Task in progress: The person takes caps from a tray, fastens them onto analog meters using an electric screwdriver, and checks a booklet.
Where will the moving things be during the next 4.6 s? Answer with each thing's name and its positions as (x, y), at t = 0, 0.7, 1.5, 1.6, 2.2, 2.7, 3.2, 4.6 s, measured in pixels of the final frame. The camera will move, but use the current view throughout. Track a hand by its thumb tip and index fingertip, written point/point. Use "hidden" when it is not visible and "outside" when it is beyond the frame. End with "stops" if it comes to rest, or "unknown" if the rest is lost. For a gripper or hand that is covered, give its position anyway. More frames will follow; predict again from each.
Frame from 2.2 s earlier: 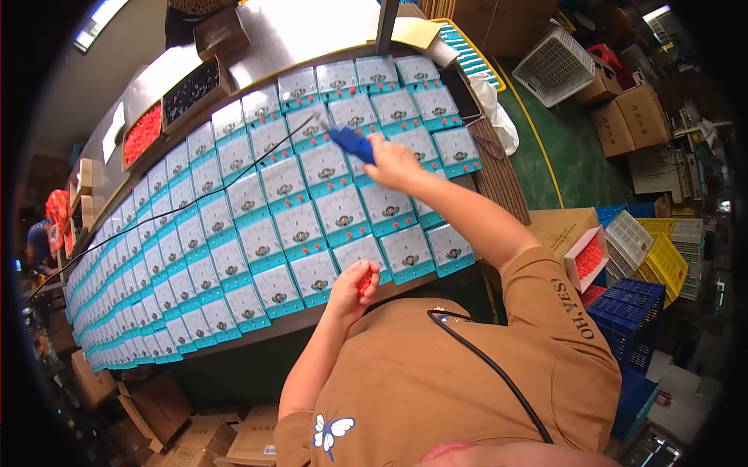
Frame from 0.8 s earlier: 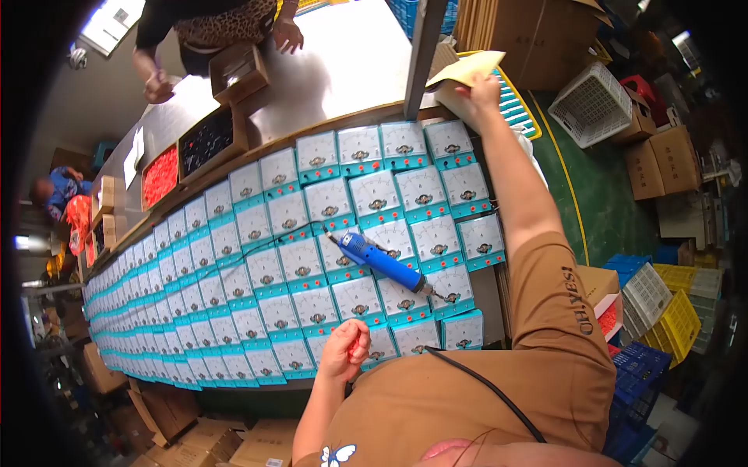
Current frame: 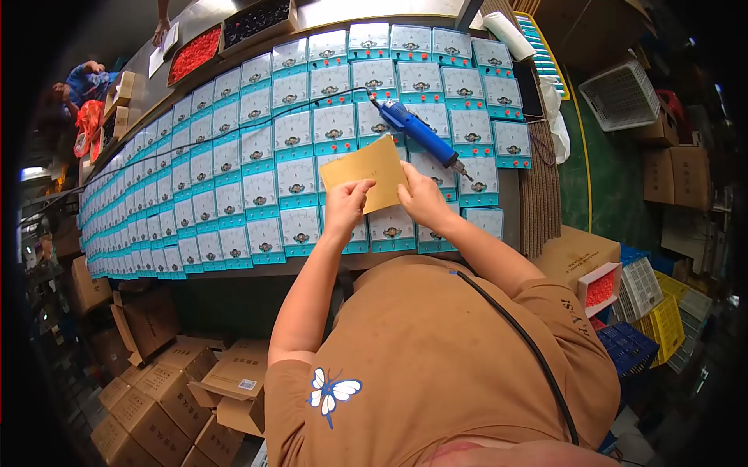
yellow-covered booklet: (363, 175) (349, 181) (348, 181) (348, 181) (348, 182) (348, 183) (349, 184) (311, 203)
left hand: (367, 180)/(374, 191) (360, 181)/(359, 194) (352, 181)/(356, 192) (352, 181)/(356, 192) (353, 181)/(354, 194) (354, 181)/(356, 194) (323, 187)/(326, 197) (298, 209)/(306, 207)
right hand: (402, 185)/(400, 161) (367, 210)/(377, 168) (372, 196)/(373, 181) (372, 196)/(373, 181) (373, 190)/(378, 181) (374, 190)/(376, 186) (383, 181)/(393, 163) (368, 185)/(367, 181)

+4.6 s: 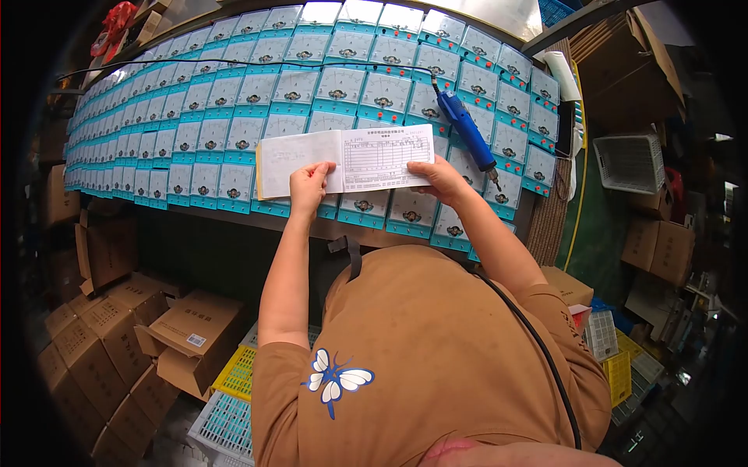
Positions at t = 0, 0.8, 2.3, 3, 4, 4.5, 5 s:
yellow-covered booklet: (346, 161) (226, 210) (88, 320) (36, 275) hidden hidden hidden
handful of red caps: hidden hidden hidden (86, 324) (73, 315) hidden hidden
left hand: (327, 164)/(335, 164) (161, 273)/(169, 262) (94, 333)/(93, 329) (85, 322)/(84, 321) (73, 316)/(72, 313) unknown
right hand: (411, 162)/(407, 158) (255, 215)/(254, 198) (82, 307)/(88, 310) (35, 272)/(34, 268) unknown

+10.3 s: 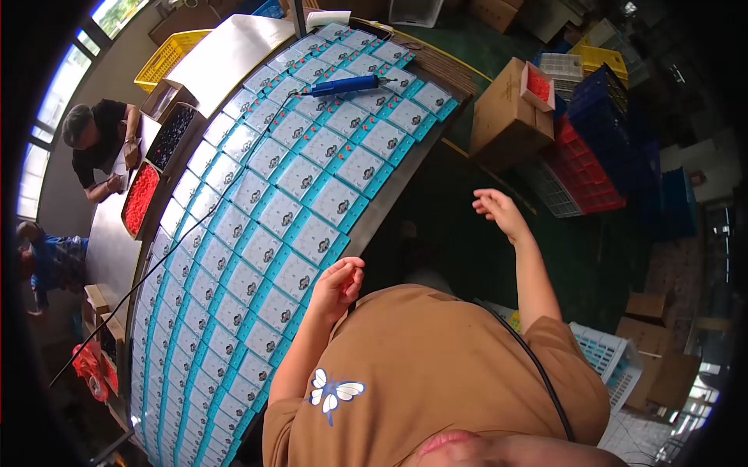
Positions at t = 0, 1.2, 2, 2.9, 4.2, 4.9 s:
blue electric screwdriver: (346, 85) (316, 62) (357, 70) (356, 170) (368, 176) (363, 190)
handful of red caps: hidden (305, 201) (375, 164) (389, 248) (386, 236) (386, 243)
left hand: (350, 264)/(360, 264) (291, 186)/(302, 178) (358, 158)/(364, 154) (374, 244)/(379, 236) (369, 228)/(375, 226) (372, 236)/(379, 232)
right hand: (482, 197)/(475, 195) (314, 70)/(304, 78) (351, 58)/(340, 81) (359, 142)/(335, 177) (358, 146)/(353, 175) (356, 176)/(349, 198)

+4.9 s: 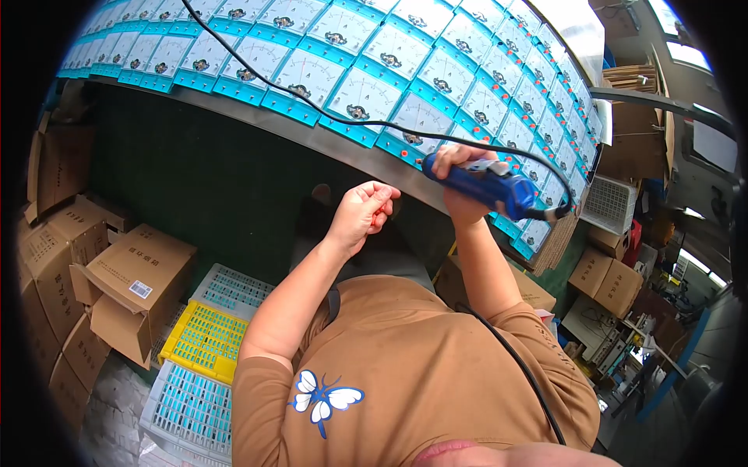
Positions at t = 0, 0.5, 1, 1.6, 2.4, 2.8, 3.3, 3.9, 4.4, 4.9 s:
blue electric screwdriver: (482, 183) (533, 207) (536, 216) (533, 213) (549, 220) (547, 230) (519, 229) (558, 250) (552, 244) (562, 243)
handful of red caps: (380, 209) (410, 204) (419, 210) (412, 214) (424, 214) (437, 211) (427, 218) (459, 231) (451, 227) (460, 231)
left hand: (389, 187)/(394, 196) (418, 181)/(417, 195) (429, 189)/(436, 198) (423, 195)/(428, 204) (436, 195)/(437, 204) (445, 194)/(453, 198) (436, 199)/(443, 206) (476, 215)/(478, 223) (462, 213)/(467, 221) (471, 214)/(477, 220)
right hand: (500, 173)/(460, 158) (565, 196)/(535, 185) (561, 218)/(531, 192) (557, 220)/(525, 188) (575, 217)/(554, 202) (572, 232)/(546, 206) (545, 222)/(508, 203) (583, 245)/(567, 236) (569, 243)/(549, 225) (579, 247)/(568, 227)

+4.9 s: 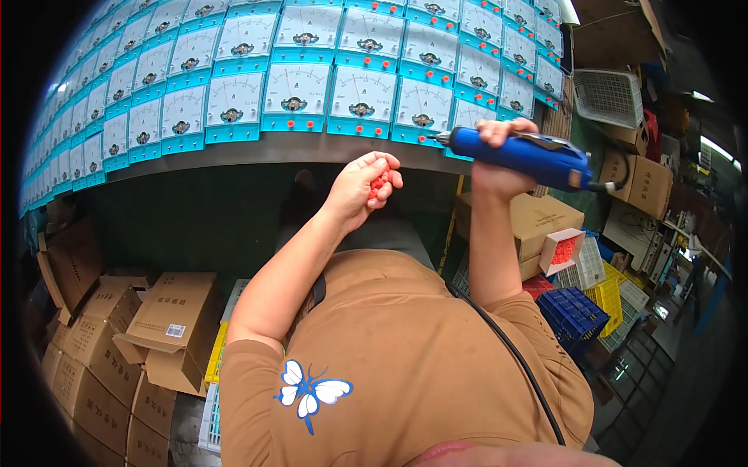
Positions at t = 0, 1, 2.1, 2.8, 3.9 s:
blue electric screwdriver: (518, 155) (516, 166) (531, 179) (535, 161) (580, 192)
handful of red caps: (379, 183) (398, 189) (387, 197) hidden (431, 180)
left hand: (386, 159)/(396, 162) (408, 166)/(415, 173) (392, 165)/(397, 175) (396, 150)/(403, 162) (442, 163)/(450, 169)
right hand: (548, 154)/(517, 130) (540, 162)/(501, 142) (574, 150)/(536, 150) (572, 131)/(535, 104) (603, 191)/(582, 167)

